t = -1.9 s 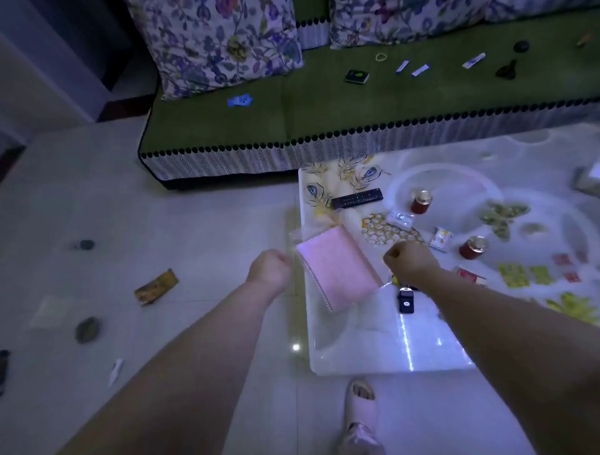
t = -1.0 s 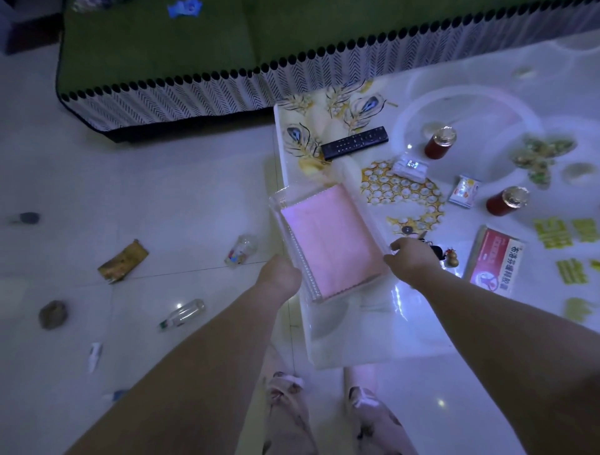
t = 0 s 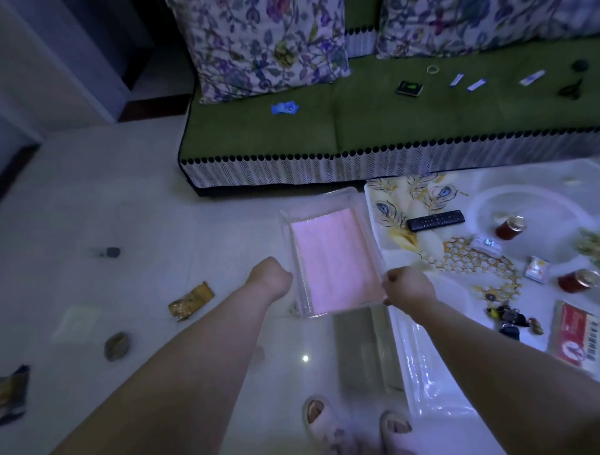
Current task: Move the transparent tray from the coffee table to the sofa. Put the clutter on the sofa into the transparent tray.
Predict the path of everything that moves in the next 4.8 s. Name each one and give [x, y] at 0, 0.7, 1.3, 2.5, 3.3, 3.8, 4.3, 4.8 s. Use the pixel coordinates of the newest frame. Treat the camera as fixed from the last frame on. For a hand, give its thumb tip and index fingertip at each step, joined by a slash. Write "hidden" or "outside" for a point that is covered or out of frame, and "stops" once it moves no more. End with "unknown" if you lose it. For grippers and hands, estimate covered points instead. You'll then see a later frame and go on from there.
transparent tray with pink cloth: [334, 255] [275, 161] [286, 100] [329, 60] [341, 82] stops
left hand: [286, 271]/[276, 269] [238, 181]/[238, 188] [251, 110]/[251, 116] [308, 59]/[307, 63] [317, 90]/[315, 92] [284, 93]/[283, 95] [284, 106]/[280, 102] [288, 98]/[284, 99]
right hand: [391, 286]/[388, 296] [327, 172]/[321, 179] [329, 106]/[326, 108] [351, 66]/[349, 73] [357, 86]/[365, 89] [309, 84]/[307, 85] [305, 95]/[302, 96] [313, 87]/[310, 88]

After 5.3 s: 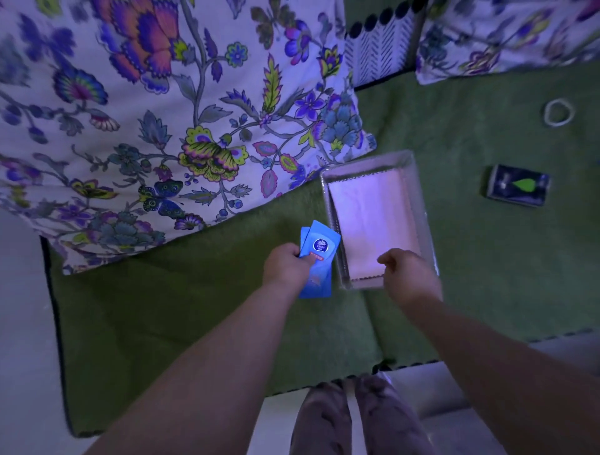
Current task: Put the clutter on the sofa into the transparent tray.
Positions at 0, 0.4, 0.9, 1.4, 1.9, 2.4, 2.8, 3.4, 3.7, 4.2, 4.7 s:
transparent tray with pink cloth: [378, 220] [378, 220] [375, 218] [401, 220] [441, 174] [440, 174] [439, 173] [451, 168] [450, 162] [450, 169] [471, 168]
blue wet wipe packets: [320, 257] [361, 252] [367, 222] stops
black tissue pack with green drop: [518, 186] [518, 186] [518, 186] [518, 186] [518, 186] [497, 189] [496, 198] [525, 185] [459, 196] [388, 241] [388, 241]
left hand: [313, 256]/[305, 266] [346, 250]/[335, 254] [340, 262]/[335, 261] [363, 248]/[357, 250] [414, 207]/[398, 209] [425, 195]/[405, 201] [424, 187]/[406, 200] [432, 196]/[412, 201] [423, 200]/[407, 205] [415, 213]/[396, 206] [472, 216]/[449, 197]
right hand: [396, 267]/[380, 256] [436, 261]/[421, 248] [437, 268]/[435, 251] [465, 265]/[463, 249] [539, 199]/[520, 180] [531, 190]/[527, 164] [526, 194]/[534, 178] [561, 167]/[568, 166] [487, 177]/[491, 176] [466, 200]/[452, 188] [560, 184]/[541, 171]

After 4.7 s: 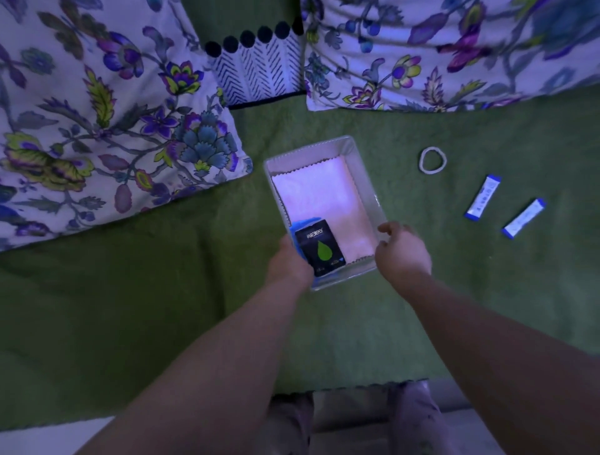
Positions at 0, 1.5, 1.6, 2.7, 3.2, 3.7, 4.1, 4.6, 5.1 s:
transparent tray with pink cloth: [324, 210] [367, 197] [368, 196] [391, 198] [420, 197] [428, 198] [434, 195] [439, 193] [449, 190]
white hair tie: [432, 160] [419, 160] [405, 167] [503, 228] stops
white sachet with blue ends: [483, 197] [483, 197] [483, 197] [483, 197] [468, 194] [488, 204] [469, 212] [486, 183] [383, 219]
white sachet with blue ends: [523, 218] [523, 218] [523, 218] [523, 218] [523, 218] [523, 218] [503, 215] [503, 180] [389, 216]
left hand: [304, 263]/[294, 239] [346, 230]/[330, 235] [350, 230]/[334, 237] [373, 257]/[359, 250] [394, 241]/[383, 243] [412, 244]/[397, 246] [424, 244]/[404, 246] [429, 243]/[410, 247] [421, 247]/[398, 244]
right hand: [390, 242]/[383, 224] [433, 170]/[433, 168] [426, 178]/[426, 174] [503, 227]/[488, 220] [476, 200]/[479, 212] [517, 208]/[518, 213] [521, 221]/[532, 220] [558, 189]/[557, 187] [463, 225]/[457, 217]

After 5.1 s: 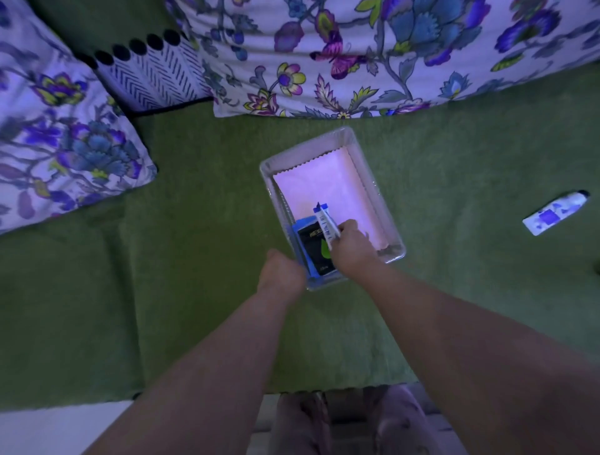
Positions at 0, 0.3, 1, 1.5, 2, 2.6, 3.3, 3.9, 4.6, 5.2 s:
transparent tray with pink cloth: [332, 203] [332, 205] [342, 211] [425, 215] [475, 189] stops
white sachet with blue ends: [325, 224] [319, 250] stops
white sachet with blue ends: [329, 221] [322, 252] stops
white and purple hand cream tube: [555, 212] [555, 212] [555, 212] [555, 212] [555, 212] [555, 212] [539, 204] [537, 210] [457, 228] [542, 238]
black hair claw clip: hidden hidden outside outside outside [597, 275] [582, 251] [550, 254] [509, 213] [446, 233]
left hand: [292, 262]/[277, 257] [284, 268]/[272, 257] [318, 269]/[308, 269] [394, 269]/[381, 264] [503, 238]/[478, 216] [598, 228]/[584, 221] [567, 214]/[557, 194] outside/[590, 212] [520, 229]/[517, 229] [465, 224]/[465, 215]
right hand: [339, 240]/[341, 231] [336, 251]/[330, 247] [419, 245]/[414, 225] [505, 270]/[498, 244] outside/[584, 232] outside outside outside outside [542, 225]/[531, 218]

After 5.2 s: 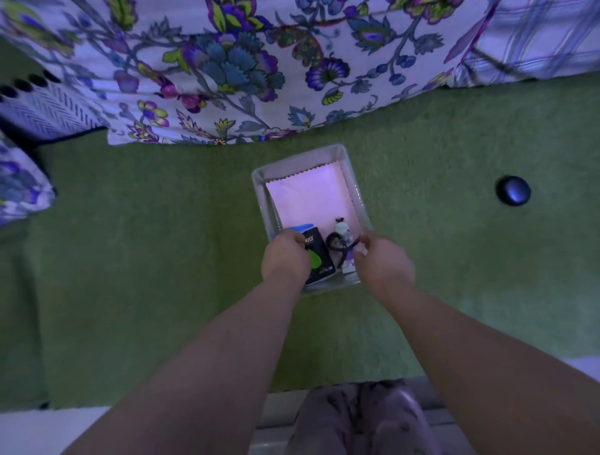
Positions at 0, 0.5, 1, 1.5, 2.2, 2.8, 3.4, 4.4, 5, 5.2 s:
transparent tray with pink cloth: [312, 214] [315, 221] [414, 223] [491, 204] [509, 185] [509, 185] [509, 185] [493, 205] [487, 209] [483, 220]
black hair claw clip: [341, 247] [432, 246] stops
dark round case: [513, 190] [513, 190] [513, 190] [513, 190] [513, 190] [542, 188] [575, 185] [506, 261] stops
orange tape roll: outside outside outside outside outside outside outside [548, 223] [471, 253] [471, 253]
left hand: [291, 248]/[300, 238] [281, 261]/[273, 245] [384, 264]/[366, 241] [482, 235]/[446, 213] [583, 204]/[580, 196] [546, 182]/[533, 174] outside/[576, 170] [452, 223]/[443, 215] [451, 260]/[443, 263] [433, 267]/[430, 271]
right hand: [360, 247]/[361, 240] [384, 258]/[381, 243] [493, 260]/[485, 246] [578, 242]/[558, 238] outside outside outside [551, 225]/[546, 210] [546, 246]/[556, 226] [546, 253]/[544, 241]

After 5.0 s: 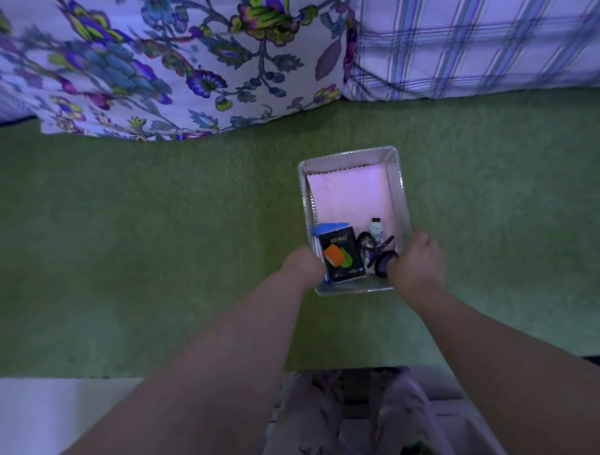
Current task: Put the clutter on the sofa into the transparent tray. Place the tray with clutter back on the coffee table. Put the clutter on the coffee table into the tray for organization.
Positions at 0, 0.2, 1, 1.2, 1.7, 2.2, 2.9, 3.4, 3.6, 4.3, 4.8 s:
transparent tray with pink cloth: [354, 220] [347, 230] [118, 290] [22, 372] outside outside outside outside outside outside outside
left hand: [317, 265]/[315, 268] [297, 270]/[298, 273] [93, 407]/[102, 399] outside outside outside outside outside outside outside outside
right hand: [399, 258]/[415, 240] [397, 264]/[405, 253] [201, 265]/[204, 247] [113, 317]/[115, 299] outside outside outside outside outside outside outside

